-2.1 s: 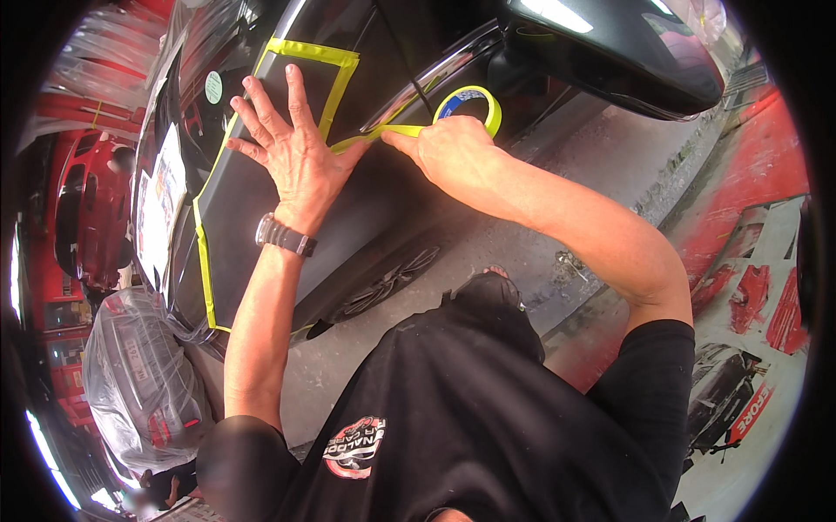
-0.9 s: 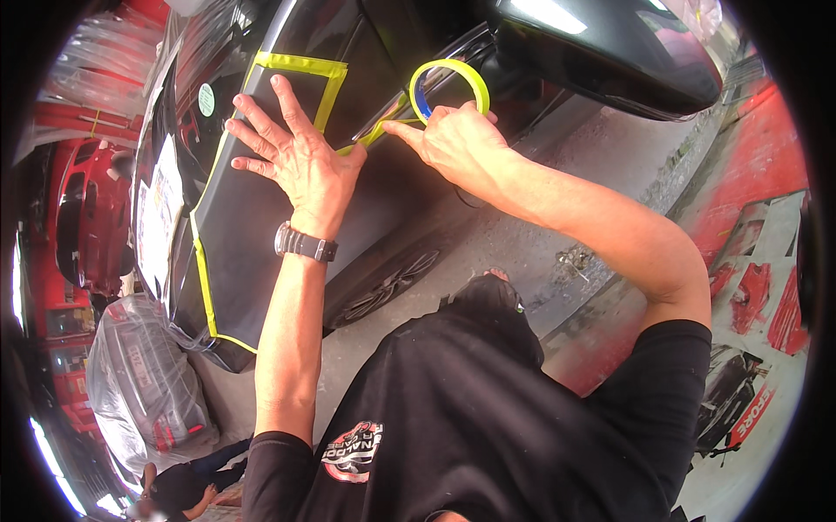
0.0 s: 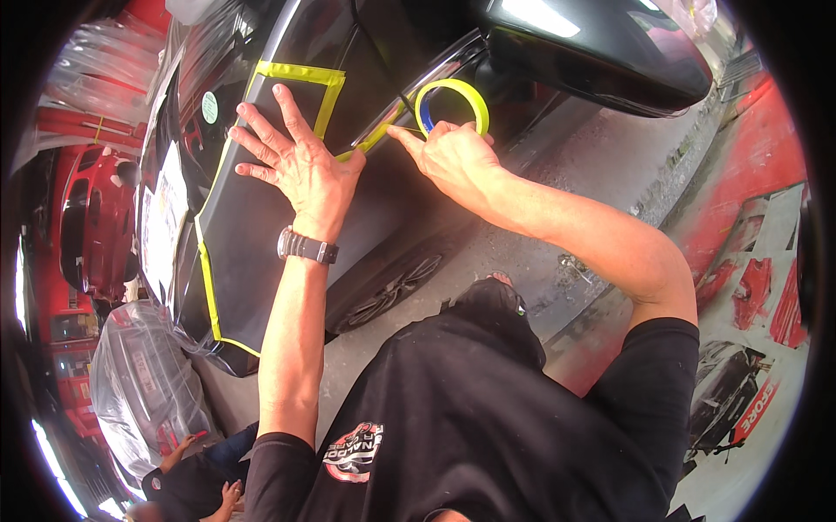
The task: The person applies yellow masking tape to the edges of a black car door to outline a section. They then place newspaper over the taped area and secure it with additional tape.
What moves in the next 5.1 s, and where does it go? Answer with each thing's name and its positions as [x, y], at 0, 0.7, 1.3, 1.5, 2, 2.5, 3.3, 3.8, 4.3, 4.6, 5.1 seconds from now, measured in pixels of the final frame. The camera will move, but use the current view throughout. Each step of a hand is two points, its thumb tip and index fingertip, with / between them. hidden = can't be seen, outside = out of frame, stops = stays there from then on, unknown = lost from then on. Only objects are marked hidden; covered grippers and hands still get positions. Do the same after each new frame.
yellow masking tape roll: [452, 111] [463, 115] [479, 104] [478, 112] [487, 106] [467, 134] [486, 111] [485, 121] [452, 143] [459, 133] [459, 133]
left hand: [352, 151]/[279, 85] [363, 148]/[286, 83] [354, 128]/[300, 78] [361, 134]/[303, 82] [375, 121]/[319, 67] [364, 156]/[291, 97] [354, 132]/[303, 79] [363, 122]/[306, 75] [346, 151]/[282, 91] [352, 151]/[278, 90] [373, 147]/[283, 91]
right hand: [450, 157]/[396, 124] [451, 162]/[402, 122] [461, 132]/[409, 109] [466, 139]/[418, 112] [471, 139]/[423, 108] [442, 166]/[400, 132] [466, 142]/[427, 109] [464, 148]/[420, 110] [418, 175]/[397, 130] [423, 163]/[395, 123] [423, 161]/[396, 128]

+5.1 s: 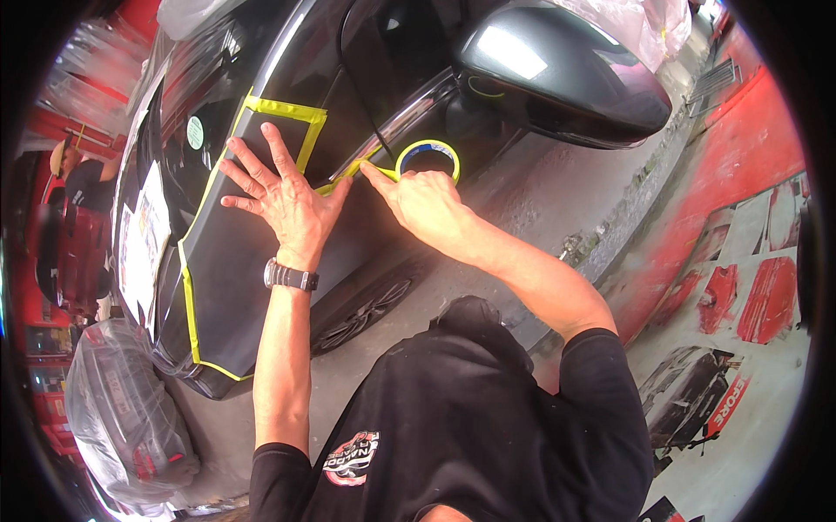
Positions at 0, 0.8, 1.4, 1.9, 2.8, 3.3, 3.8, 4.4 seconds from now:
yellow masking tape roll: [427, 166] [443, 156] [441, 128] [455, 164] [442, 130] [442, 146] [442, 143] [505, 255]
right hand: [394, 193]/[369, 161] [429, 200]/[393, 173] [422, 161]/[387, 140] [427, 197]/[395, 169] [419, 166]/[386, 138] [411, 167]/[399, 134] [403, 136]/[407, 132] [503, 255]/[500, 242]

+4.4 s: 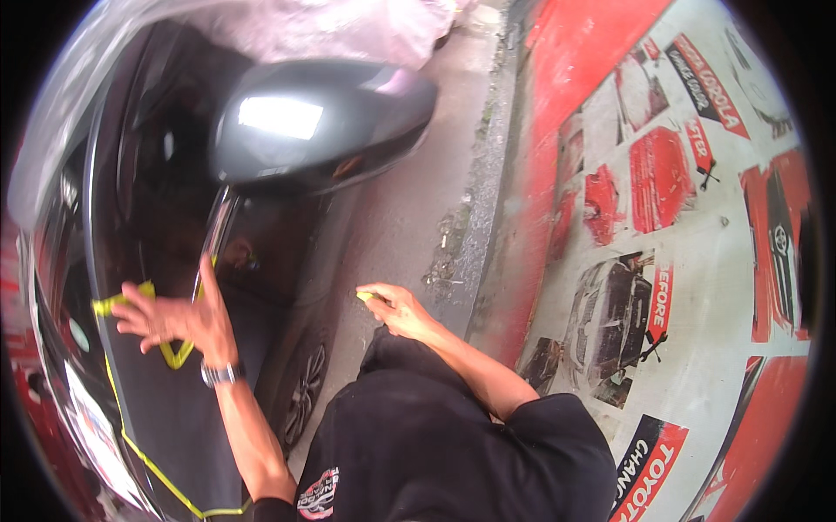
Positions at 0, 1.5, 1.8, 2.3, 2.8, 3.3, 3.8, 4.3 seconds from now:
yellow masking tape roll: [368, 298] outside outside outside outside outside outside outside
left hand: [211, 258]/[129, 282] [437, 95]/[430, 106] [461, 34]/[460, 45] outside unknown
right hand: [366, 299]/[359, 288] outside outside outside outside outside outside outside

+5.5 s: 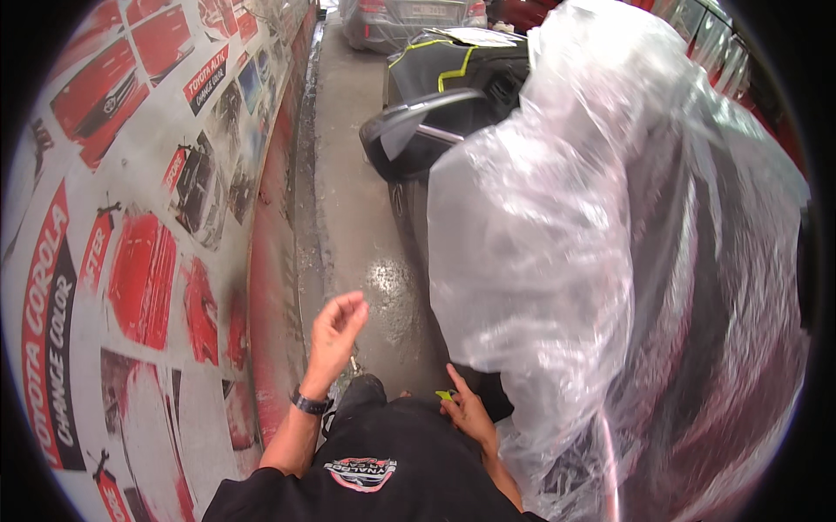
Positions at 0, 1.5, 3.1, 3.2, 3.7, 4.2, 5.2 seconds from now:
yellow masking tape roll: [447, 397] [408, 233] [457, 112] [457, 106] [458, 109] [417, 135] [398, 136]
left hand: [361, 308]/[359, 293] [436, 102]/[447, 99] [429, 107]/[445, 108] [432, 108]/[447, 108] [433, 105]/[447, 106] [432, 115]/[448, 112] [434, 86]/[447, 86]
right hand: [443, 402]/[446, 375] [399, 237]/[416, 227] [449, 113]/[462, 92] [450, 109]/[460, 87] [452, 115]/[462, 89] [413, 134]/[436, 132] [395, 130]/[416, 143]

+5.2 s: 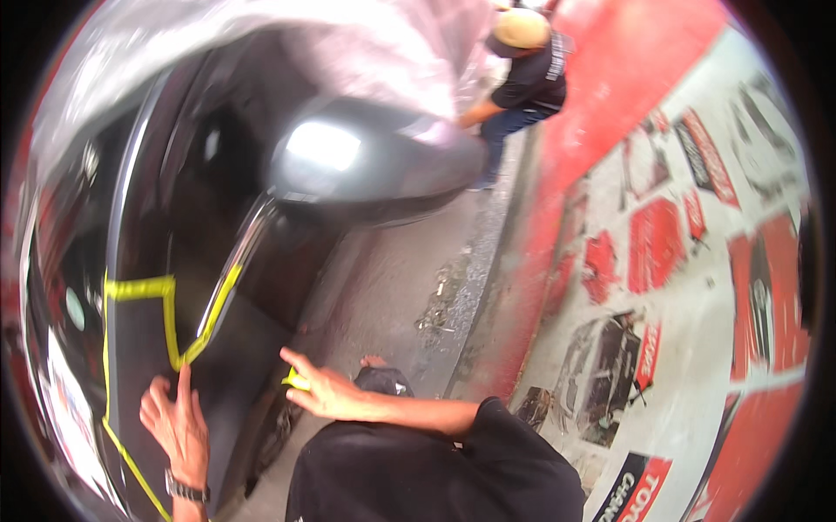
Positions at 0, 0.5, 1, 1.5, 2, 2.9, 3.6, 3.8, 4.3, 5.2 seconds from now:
yellow masking tape roll: [298, 380] [307, 361] [307, 364] [322, 360] [323, 362] [323, 361] [321, 368] [323, 366] [325, 362] [258, 383]
left hand: [190, 396]/[181, 366] [167, 346]/[134, 331] [168, 345]/[125, 337] [188, 350]/[125, 340] [179, 357]/[124, 356] [174, 321]/[135, 301] [176, 290]/[131, 273] [249, 327]/[202, 294] [230, 332]/[177, 303] [273, 412]/[263, 397]
right hand: [293, 393]/[288, 347] [297, 374]/[300, 329] [298, 375]/[300, 333] [311, 375]/[311, 331] [314, 373]/[311, 329] [314, 373]/[310, 330] [315, 380]/[309, 337] [315, 377]/[311, 335] [318, 373]/[313, 333] [280, 400]/[255, 355]

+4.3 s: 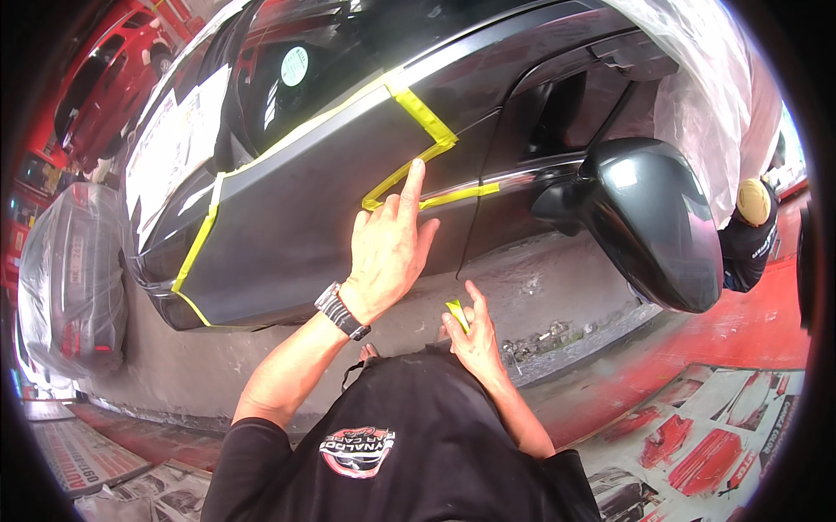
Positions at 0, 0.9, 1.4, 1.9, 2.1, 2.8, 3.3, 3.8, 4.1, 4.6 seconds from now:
yellow masking tape roll: [458, 315] [408, 285] [368, 297] [348, 303] [344, 299] [358, 299] [383, 288] [386, 278] [387, 280] [384, 273]
short piece of yellow tape: hidden hidden hidden hidden hidden [408, 283] [388, 200] [384, 200] stops
left hand: [427, 226]/[416, 162] [397, 318]/[398, 298] [373, 317]/[371, 310] [365, 322]/[360, 315] [363, 321]/[360, 312] [351, 301]/[361, 301] [403, 274]/[382, 222] [401, 264]/[372, 205] stops
right hand: [446, 317]/[469, 284] [411, 314]/[431, 263] [381, 325]/[386, 286] [380, 321]/[383, 301] [377, 319]/[379, 306] [425, 288]/[421, 293] [400, 204]/[402, 202] [392, 203]/[393, 199] stops

